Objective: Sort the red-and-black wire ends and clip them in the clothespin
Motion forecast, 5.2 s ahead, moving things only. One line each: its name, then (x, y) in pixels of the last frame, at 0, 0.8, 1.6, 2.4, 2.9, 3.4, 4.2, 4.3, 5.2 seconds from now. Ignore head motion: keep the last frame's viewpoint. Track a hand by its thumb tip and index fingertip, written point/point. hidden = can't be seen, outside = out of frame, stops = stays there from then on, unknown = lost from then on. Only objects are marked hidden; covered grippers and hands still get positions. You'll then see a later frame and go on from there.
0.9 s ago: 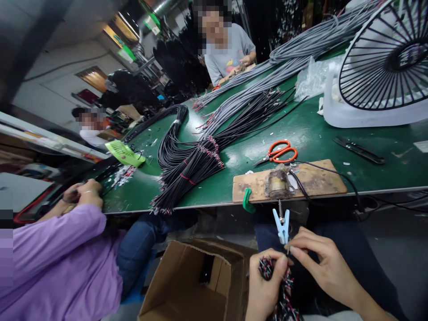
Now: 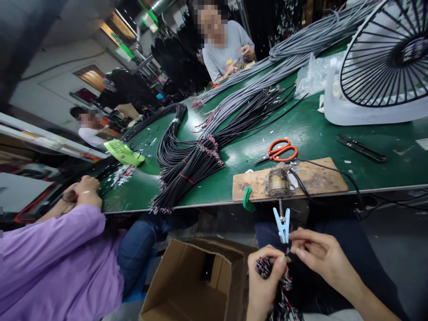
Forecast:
bundle of black cables with red and white wire ends: (276, 285) (270, 276) (273, 275) (275, 283) (275, 286) (275, 282) (273, 266) (272, 266) (281, 280)
left hand: (283, 255)/(286, 265) (282, 256)/(284, 258) (285, 253)/(288, 257) unknown
right hand: (291, 250)/(285, 243) (283, 212)/(269, 223) (292, 221)/(287, 238) (283, 260)/(284, 270) (285, 247)/(282, 258) (286, 253)/(287, 263) (287, 208)/(273, 220) (293, 207)/(278, 220) (284, 246)/(291, 258)

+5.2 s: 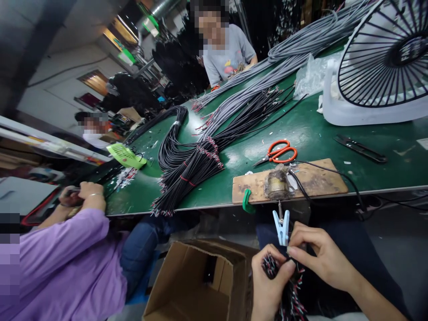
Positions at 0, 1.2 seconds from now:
bundle of black cables with red and white wire ends: (282, 284) (271, 274)
left hand: (293, 259)/(285, 269) (284, 251)/(288, 259)
right hand: (285, 249)/(291, 261) (283, 214)/(281, 233)

